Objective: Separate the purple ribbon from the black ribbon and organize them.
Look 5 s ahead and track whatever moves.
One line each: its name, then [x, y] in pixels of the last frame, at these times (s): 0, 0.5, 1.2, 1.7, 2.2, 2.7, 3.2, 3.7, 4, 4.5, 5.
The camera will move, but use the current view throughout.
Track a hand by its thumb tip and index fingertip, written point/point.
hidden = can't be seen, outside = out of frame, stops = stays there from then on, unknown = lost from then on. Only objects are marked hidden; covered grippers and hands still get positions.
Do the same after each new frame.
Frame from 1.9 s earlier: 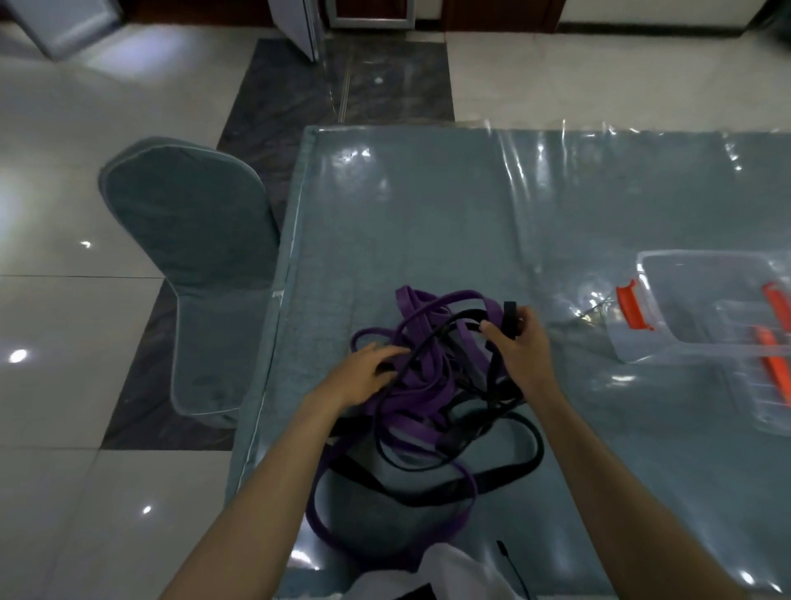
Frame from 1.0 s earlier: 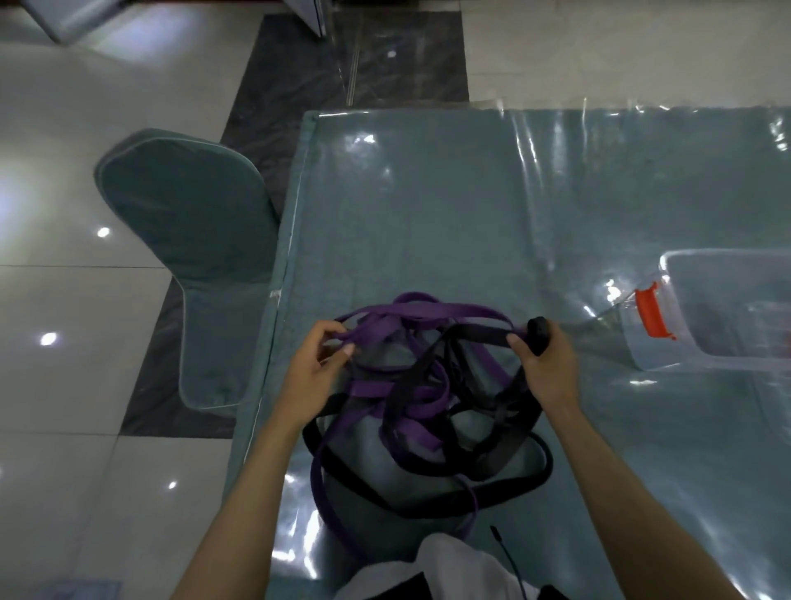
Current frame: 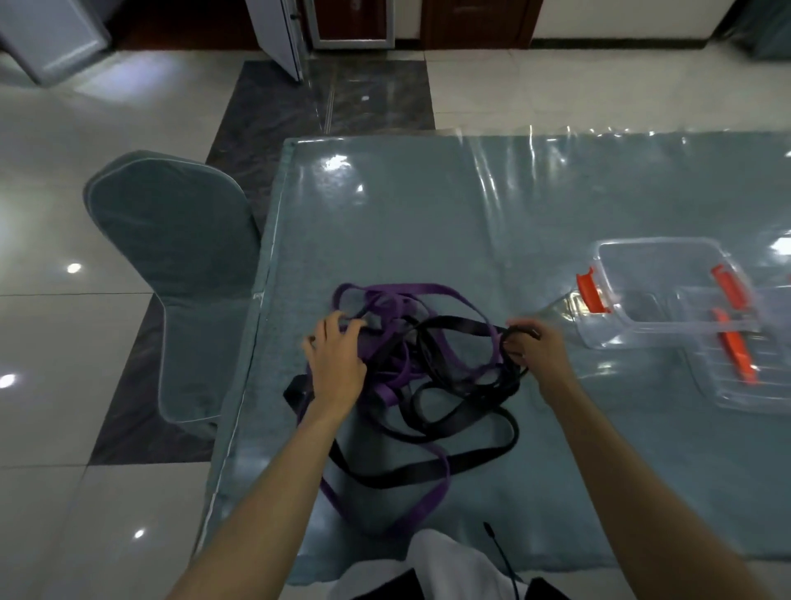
wide purple ribbon: [381, 371] [382, 371] [379, 368] [368, 365] [377, 375] [355, 373] stops
narrow purple ribbon: [408, 303] [411, 296] [411, 296] [424, 315] [402, 308] stops
tangled black ribbons: [445, 396] [455, 389] [448, 375] [445, 372] [431, 396] [440, 387] [439, 388] [448, 384] [452, 391] [446, 391] [433, 401]
left hand: [350, 366]/[362, 328] [399, 353]/[380, 344] [371, 304]/[368, 317] [354, 292]/[330, 306] [346, 321]/[331, 321] [394, 363]/[392, 344] [402, 412]/[412, 396] [483, 342]/[476, 345] [448, 380]/[456, 371] [420, 505]/[401, 461] [380, 481]/[389, 472]
right hand: [517, 344]/[507, 329] [509, 348]/[519, 347] [516, 327]/[516, 328] [514, 302]/[523, 305] [527, 316]/[523, 303] [531, 337]/[530, 305] [535, 348]/[550, 309] [487, 357]/[485, 341] [492, 392]/[501, 383] [490, 416]/[479, 400] [454, 454]/[446, 435]

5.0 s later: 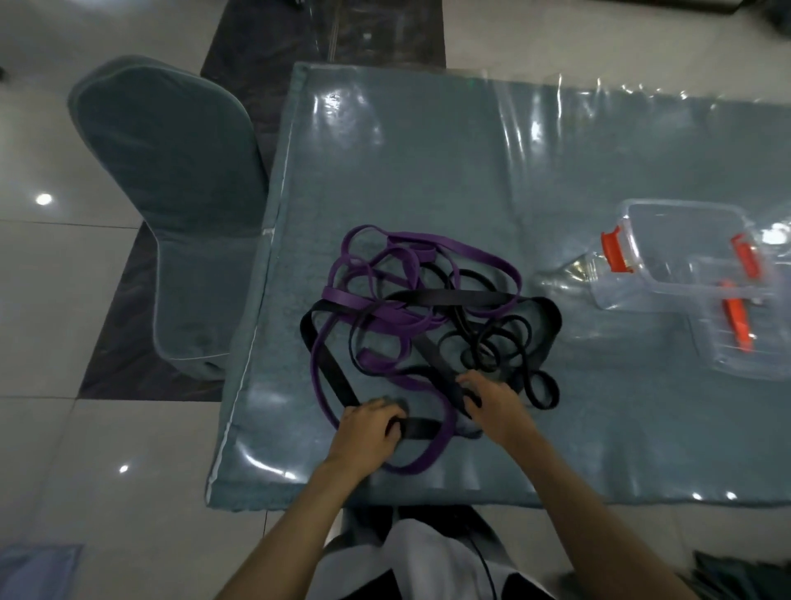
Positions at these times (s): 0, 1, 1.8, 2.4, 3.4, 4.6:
wide purple ribbon: [371, 324] [371, 324] [371, 324] [369, 327] [373, 325] [371, 359]
tangled black ribbons: [451, 346] [441, 359] [468, 360] [478, 361] [429, 370] [433, 369]
left hand: [396, 418]/[404, 411] [459, 416]/[457, 405] [514, 424]/[492, 409] [457, 395]/[454, 371] [362, 413]/[337, 399] [339, 359]/[355, 367]
right hand: [468, 397]/[461, 380] [490, 415]/[492, 414] [531, 342]/[543, 335] [555, 357]/[536, 351] [433, 441]/[429, 397] [386, 414]/[393, 387]

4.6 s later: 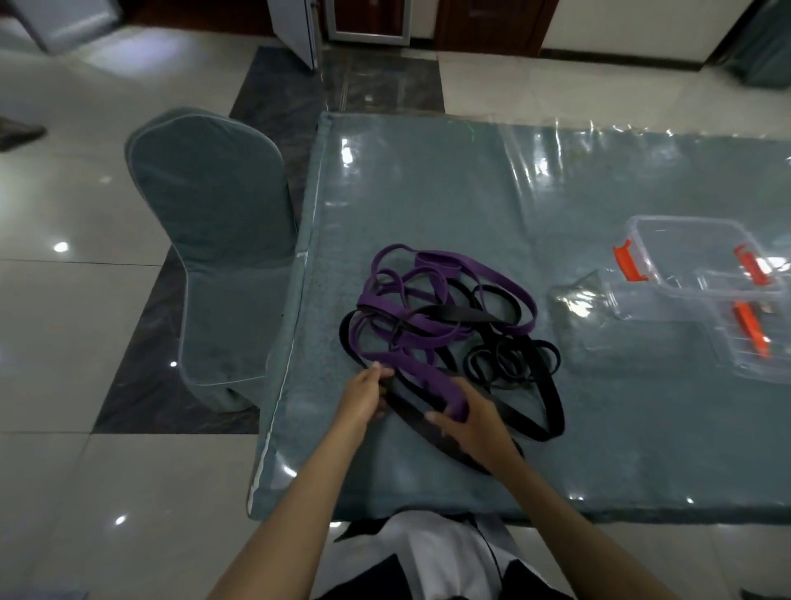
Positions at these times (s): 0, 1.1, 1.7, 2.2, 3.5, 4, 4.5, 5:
wide purple ribbon: [414, 359] [395, 342] [404, 326] stops
tangled black ribbons: [470, 371] [449, 367] [459, 361] [460, 366] [462, 354] [469, 347] stops
left hand: [377, 365]/[392, 374] [334, 344]/[318, 321] [315, 304]/[316, 304] [310, 296]/[312, 299] [381, 335]/[380, 341] [380, 323]/[375, 311] [402, 342]/[390, 323] [372, 320]/[374, 312]
right hand: [427, 415]/[433, 388] [398, 407]/[392, 430] [412, 467]/[399, 408] [428, 441]/[427, 433] [448, 343]/[442, 339] [519, 321]/[528, 316] [520, 268]/[524, 254] [528, 307]/[532, 308]

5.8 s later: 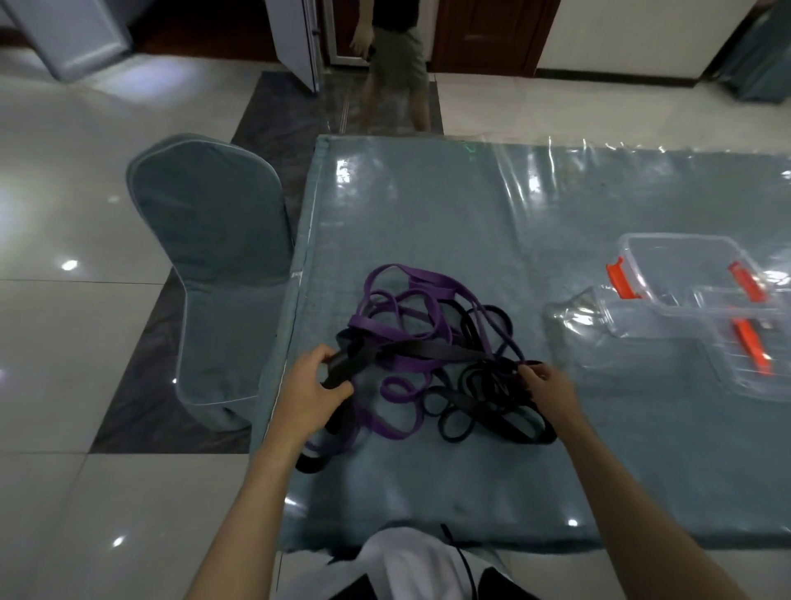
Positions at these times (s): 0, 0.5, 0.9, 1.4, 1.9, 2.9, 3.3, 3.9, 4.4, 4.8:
wide purple ribbon: [393, 353] [393, 353] [393, 353] [408, 351] [393, 333] [374, 299] [342, 294] [344, 274] [389, 281] [388, 284]
tangled black ribbons: [457, 384] [468, 394] [481, 395] [485, 396] [494, 376] [488, 383] [491, 379] [474, 382] stops
left hand: [351, 384]/[342, 366] [448, 425]/[448, 394] [465, 440]/[481, 396] [387, 356]/[384, 356] [368, 312]/[369, 313] [367, 257]/[354, 272] [315, 247]/[287, 281] [340, 199]/[310, 236] [376, 233]/[394, 244] [395, 231]/[401, 246]
right hand: [523, 369]/[521, 372] [460, 352]/[449, 381] [480, 410]/[462, 394] [578, 387]/[561, 358] [556, 316]/[561, 289] [426, 413]/[415, 382] [448, 403]/[440, 405] [409, 291]/[409, 293] [402, 225]/[403, 221] [395, 262]/[397, 261]

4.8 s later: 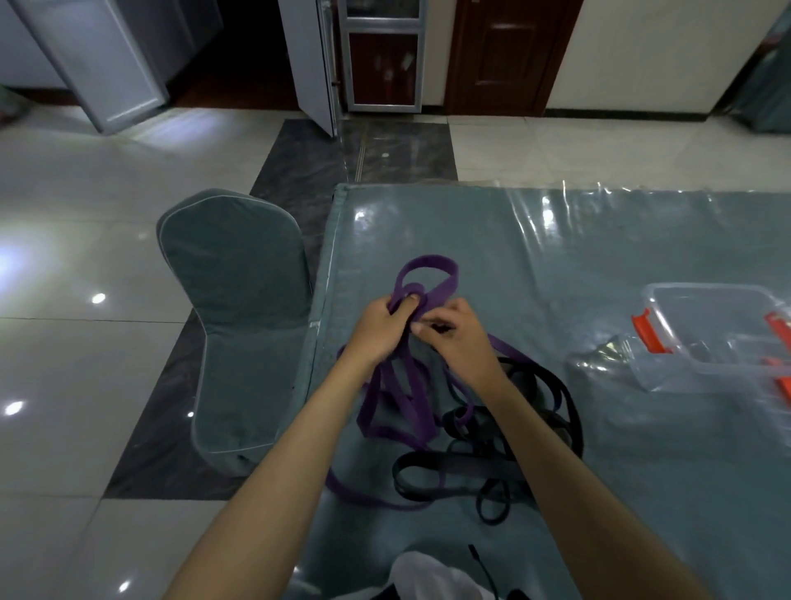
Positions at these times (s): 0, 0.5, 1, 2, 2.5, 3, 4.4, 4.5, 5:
wide purple ribbon: [408, 346] [431, 335] [490, 368] [535, 391] [435, 382] [421, 374] [420, 351] [424, 353] [564, 432]
left hand: [414, 294]/[421, 307] [442, 246]/[442, 275] [485, 351]/[466, 321] [491, 419]/[485, 397] [391, 423]/[390, 398] [367, 411]/[382, 384] [384, 381]/[381, 368] [382, 388]/[373, 379] [527, 456]/[537, 428]
right hand: [415, 325]/[416, 323] [451, 321]/[423, 312] [556, 281]/[528, 311] [600, 345]/[589, 359] [480, 330]/[449, 351] [444, 336]/[432, 344] [465, 308]/[446, 314] [469, 312]/[448, 315] [608, 393]/[612, 417]

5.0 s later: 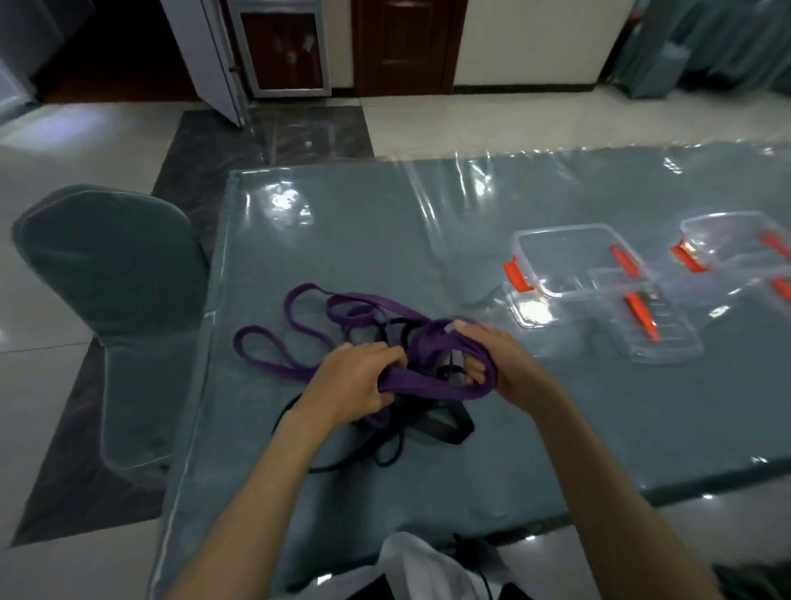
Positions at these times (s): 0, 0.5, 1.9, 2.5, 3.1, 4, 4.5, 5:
wide purple ribbon: [433, 369] [588, 369] [584, 387] stops
narrow purple ribbon: [334, 322] [334, 322] [334, 322] [334, 322] [338, 336] [331, 336] [339, 321] [355, 310]
tangled black ribbons: [389, 414] [389, 414] [401, 397] [387, 410] [368, 424] [364, 429] [368, 420] [366, 418]
left hand: [393, 393]/[399, 367] [536, 377]/[564, 355] [442, 441]/[423, 365] [399, 417]/[403, 369] [358, 436]/[373, 391] [338, 390]/[333, 387] [346, 380]/[337, 377] [296, 365]/[295, 349]
right hand: [455, 325]/[458, 345] [605, 362]/[603, 350] [498, 385]/[485, 367] [444, 379]/[452, 384] [426, 362]/[428, 364] [402, 363]/[413, 367] [415, 284]/[420, 297] [439, 231]/[437, 239]

